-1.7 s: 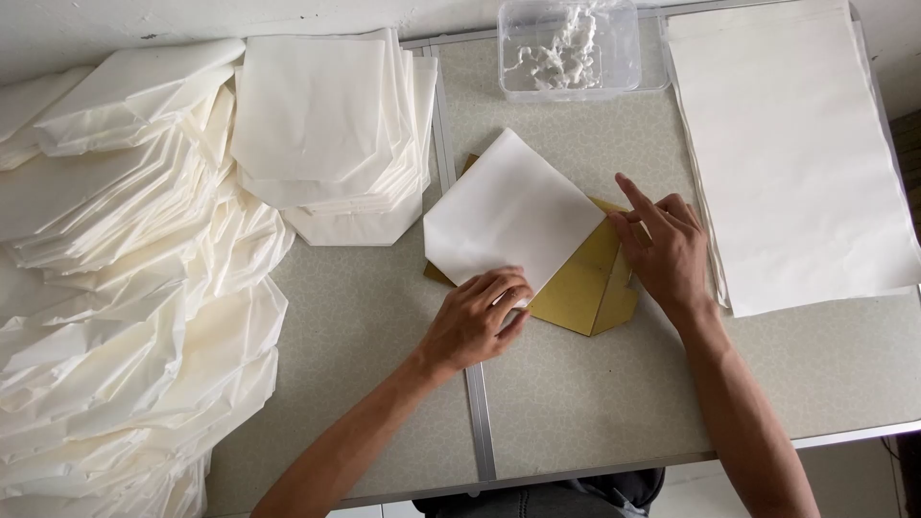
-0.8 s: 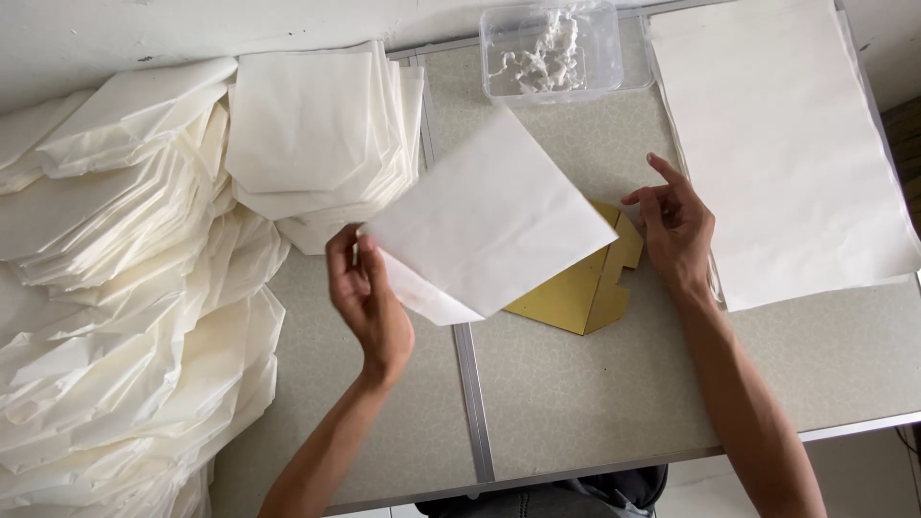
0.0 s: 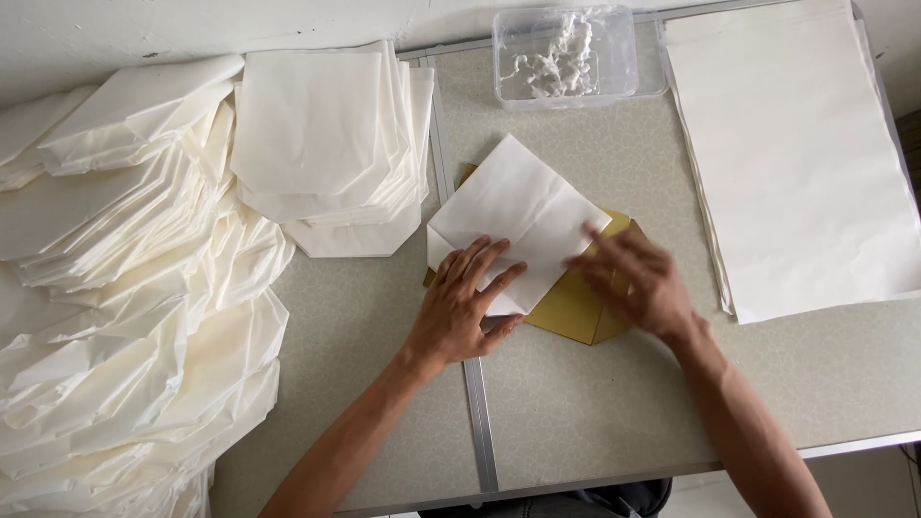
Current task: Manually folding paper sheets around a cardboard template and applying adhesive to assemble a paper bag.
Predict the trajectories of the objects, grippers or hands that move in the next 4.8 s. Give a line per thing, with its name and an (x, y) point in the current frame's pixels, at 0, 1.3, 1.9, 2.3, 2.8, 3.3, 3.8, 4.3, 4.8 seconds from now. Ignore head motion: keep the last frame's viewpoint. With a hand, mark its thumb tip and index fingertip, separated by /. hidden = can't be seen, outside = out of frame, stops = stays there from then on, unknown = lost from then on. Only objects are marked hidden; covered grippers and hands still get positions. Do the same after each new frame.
left hand: (522, 320)/(527, 268) (525, 322)/(521, 275) (522, 319)/(523, 316) (521, 316)/(523, 315) (520, 315)/(522, 313) (512, 318)/(518, 313) (517, 316)/(520, 314) (515, 317)/(517, 316) (510, 304)/(511, 296)
right hand: (587, 268)/(583, 228) (542, 316)/(521, 295) (555, 300)/(548, 251) (581, 259)/(580, 208) (605, 222)/(616, 177) (538, 315)/(521, 292) (546, 309)/(528, 272) (605, 245)/(609, 199) (568, 279)/(552, 261)

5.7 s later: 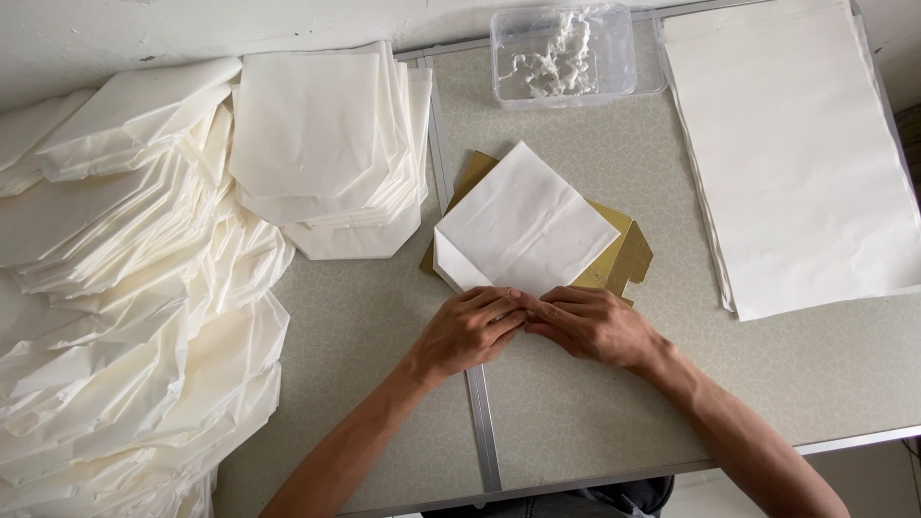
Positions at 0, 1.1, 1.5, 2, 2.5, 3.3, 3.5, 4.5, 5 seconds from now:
white paper bag: (522, 232) (515, 229) (507, 221) (507, 222) (505, 222) (506, 223) (505, 224) (483, 237) (483, 240)
left hand: (520, 320)/(526, 317) (519, 313)/(521, 314) (517, 306)/(521, 302) (514, 306)/(520, 303) (515, 306)/(521, 301) (517, 305)/(521, 301) (517, 306)/(520, 302) (503, 291)/(504, 279) (507, 304)/(516, 290)
right hand: (531, 323)/(514, 302) (621, 230)/(622, 186) (542, 302)/(524, 282) (538, 307)/(526, 277) (585, 241)/(595, 194) (541, 304)/(522, 290) (543, 304)/(518, 295) (573, 275)/(571, 239) (578, 274)/(572, 229)

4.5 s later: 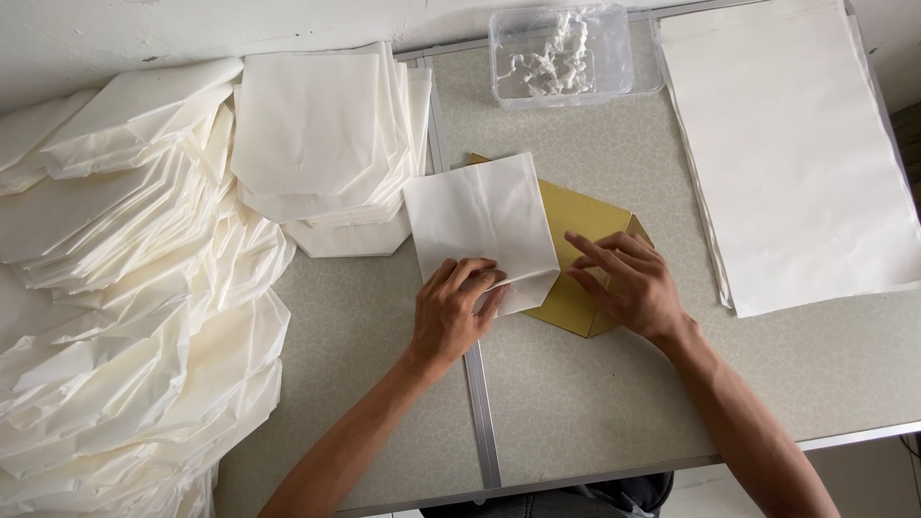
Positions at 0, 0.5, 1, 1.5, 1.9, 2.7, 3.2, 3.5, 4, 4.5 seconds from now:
left hand: (503, 288)/(503, 277) (506, 301)/(515, 287) (502, 306)/(519, 284) (502, 302)/(517, 280) (506, 296)/(516, 284) (511, 290)/(518, 279) (506, 284)/(508, 274) (524, 300)/(521, 267) stops
right hand: (572, 273)/(569, 236) (576, 271)/(570, 226) (576, 269)/(568, 228) (585, 260)/(577, 218) (547, 288)/(532, 260) (547, 281)/(544, 240) (559, 277)/(547, 243) (559, 289)/(549, 249) (565, 278)/(560, 229) (552, 281)/(542, 244)

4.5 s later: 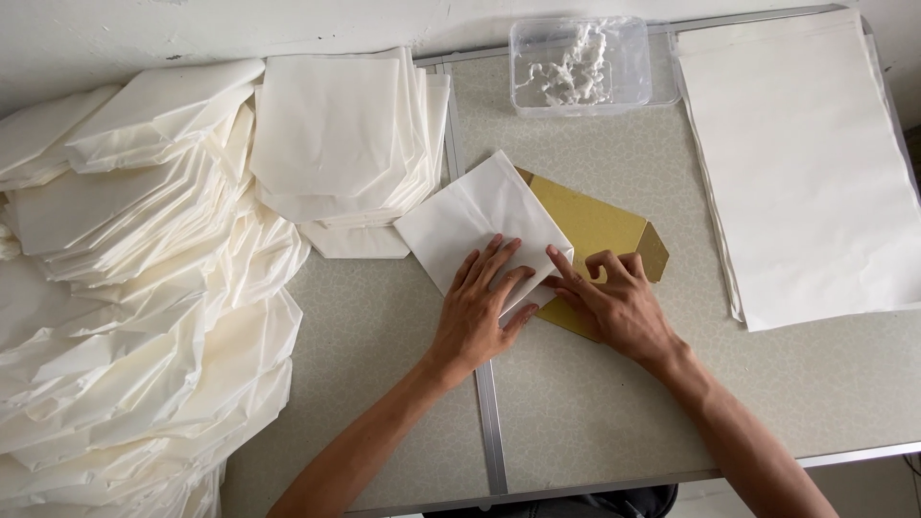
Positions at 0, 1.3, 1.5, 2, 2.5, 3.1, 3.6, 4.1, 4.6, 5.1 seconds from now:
right hand: (564, 289)/(557, 252) (591, 269)/(580, 221) (590, 271)/(577, 224) (603, 257)/(593, 210) (565, 300)/(542, 274) (573, 295)/(556, 261) (583, 287)/(567, 252) (578, 277)/(564, 238) (571, 284)/(548, 251) (568, 309)/(541, 280)

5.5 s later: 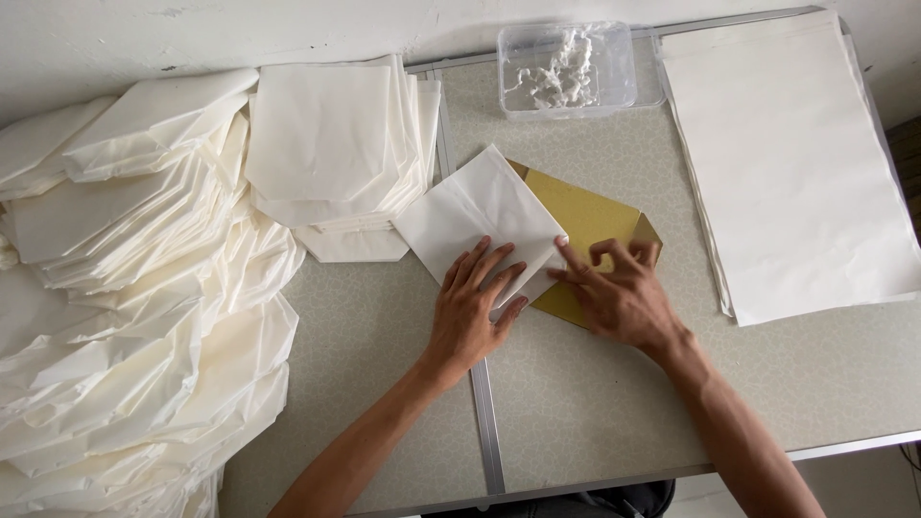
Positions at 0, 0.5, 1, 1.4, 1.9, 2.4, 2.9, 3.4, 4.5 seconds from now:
right hand: (576, 285)/(556, 245) (578, 262)/(583, 208) (568, 278)/(561, 234) (557, 288)/(543, 246) (542, 303)/(539, 248) (542, 303)/(536, 247) (583, 258)/(593, 196) (572, 274)/(574, 218) (559, 286)/(548, 247)

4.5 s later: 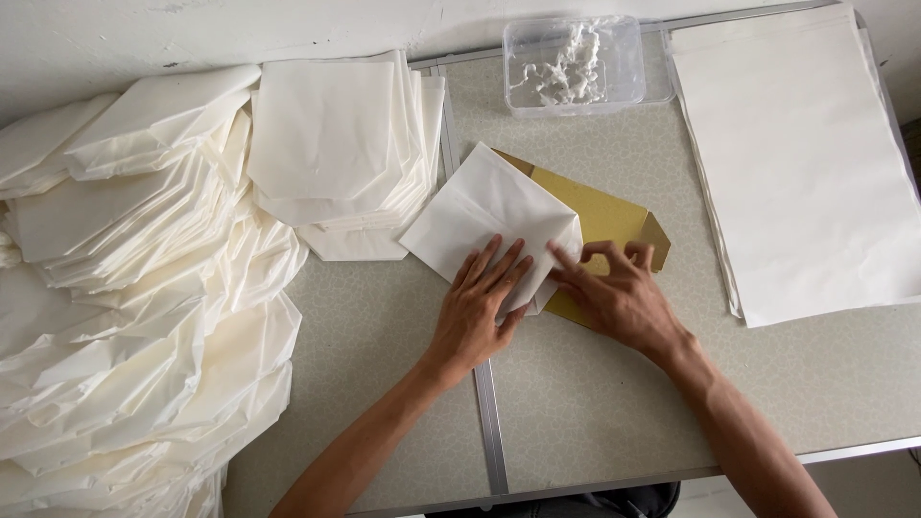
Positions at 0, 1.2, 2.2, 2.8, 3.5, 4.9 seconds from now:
right hand: (564, 286)/(553, 247) (565, 303)/(545, 276) (589, 270)/(587, 227) (555, 322)/(532, 295) (548, 331)/(529, 299) (555, 119)/(581, 43)

